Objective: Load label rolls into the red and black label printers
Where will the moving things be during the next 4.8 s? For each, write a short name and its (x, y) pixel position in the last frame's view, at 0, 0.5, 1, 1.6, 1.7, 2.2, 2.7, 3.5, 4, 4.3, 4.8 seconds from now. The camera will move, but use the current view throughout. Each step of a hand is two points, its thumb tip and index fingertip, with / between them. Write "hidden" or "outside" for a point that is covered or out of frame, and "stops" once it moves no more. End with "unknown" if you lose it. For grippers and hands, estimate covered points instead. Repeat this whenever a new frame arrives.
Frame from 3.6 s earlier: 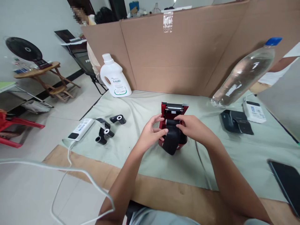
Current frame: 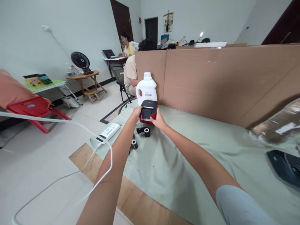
black label printer: (286, 167) (286, 167) (286, 167) (240, 148) (219, 141) (197, 140) (196, 145) stops

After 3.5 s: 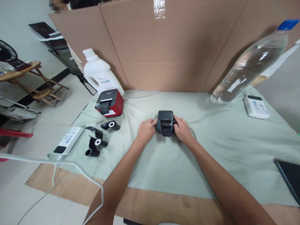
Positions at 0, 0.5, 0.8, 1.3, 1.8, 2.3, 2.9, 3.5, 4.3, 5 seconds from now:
left hand: (151, 126)/(158, 119) (152, 126)/(158, 119) (152, 126)/(158, 119) (151, 125)/(158, 120) (151, 125)/(158, 120) (151, 125)/(158, 120) (153, 122)/(159, 118) (161, 125)/(160, 115) (157, 121)/(160, 116) (155, 120)/(160, 116)
right hand: (176, 124)/(172, 115) (176, 124)/(172, 115) (176, 124)/(171, 115) (176, 124)/(171, 115) (176, 124)/(171, 115) (176, 124)/(171, 116) (176, 124)/(171, 115) (176, 124)/(171, 114) (167, 118)/(168, 116) (170, 118)/(169, 114)

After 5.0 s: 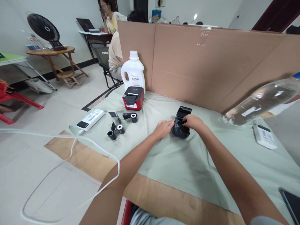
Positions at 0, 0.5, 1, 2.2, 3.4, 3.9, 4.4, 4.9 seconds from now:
black label roll with long tail: (182, 121) (183, 113) (133, 120) (132, 125) stops
black label roll: (120, 129) (120, 129) (120, 129) (176, 120) (183, 124) (183, 125) (184, 126) (181, 127)
right hand: (184, 125)/(182, 122) (186, 116)/(187, 114) (133, 120)/(131, 117) (178, 120)/(175, 115) (190, 126)/(184, 122) (189, 113)/(188, 110) (189, 112)/(188, 111) (190, 112)/(187, 114)

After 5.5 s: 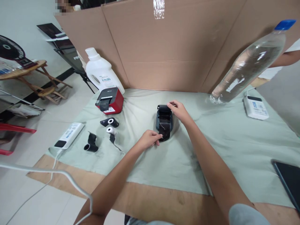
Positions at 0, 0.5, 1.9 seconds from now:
black label printer: (165, 122) (164, 123) (173, 115)
left hand: (164, 135)/(159, 143) (163, 136)/(158, 144) (164, 145)/(157, 149)
right hand: (167, 103)/(167, 105) (164, 117)/(165, 109) (169, 122)/(176, 107)

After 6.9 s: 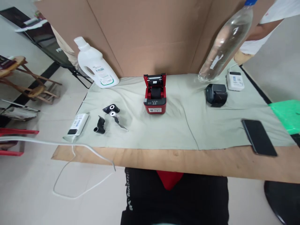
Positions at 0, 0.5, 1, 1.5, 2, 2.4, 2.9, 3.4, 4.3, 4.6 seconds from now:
black label roll: (156, 92) (156, 92) (156, 92) (156, 93) (156, 94) (157, 95) (156, 94) (147, 101) (114, 94) (126, 97)

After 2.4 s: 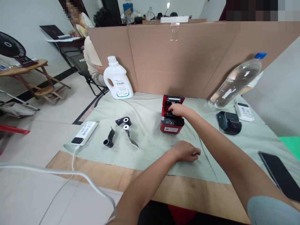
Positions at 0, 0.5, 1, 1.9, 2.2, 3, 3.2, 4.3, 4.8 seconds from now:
black label roll: (172, 114) (172, 113) (175, 122) (131, 107) (139, 111) (137, 112) stops
black label roll with long tail: (127, 129) (127, 129) (127, 129) (127, 129) (127, 129) (127, 129) (130, 128) (171, 115) (172, 114)
left hand: (196, 155)/(196, 155) (197, 156)/(197, 155) (181, 144)/(184, 142) (135, 107)/(128, 108) (140, 112)/(134, 109) (123, 133)/(124, 125) (130, 132)/(130, 126) (171, 113)/(174, 111) (170, 117)/(174, 115)
right hand: (173, 114)/(168, 113) (173, 116)/(171, 113) (177, 124)/(179, 117) (150, 139)/(147, 134) (149, 140)/(146, 133) (149, 138)/(147, 133) (150, 138)/(148, 134) (159, 135)/(157, 134) (158, 135)/(156, 134)

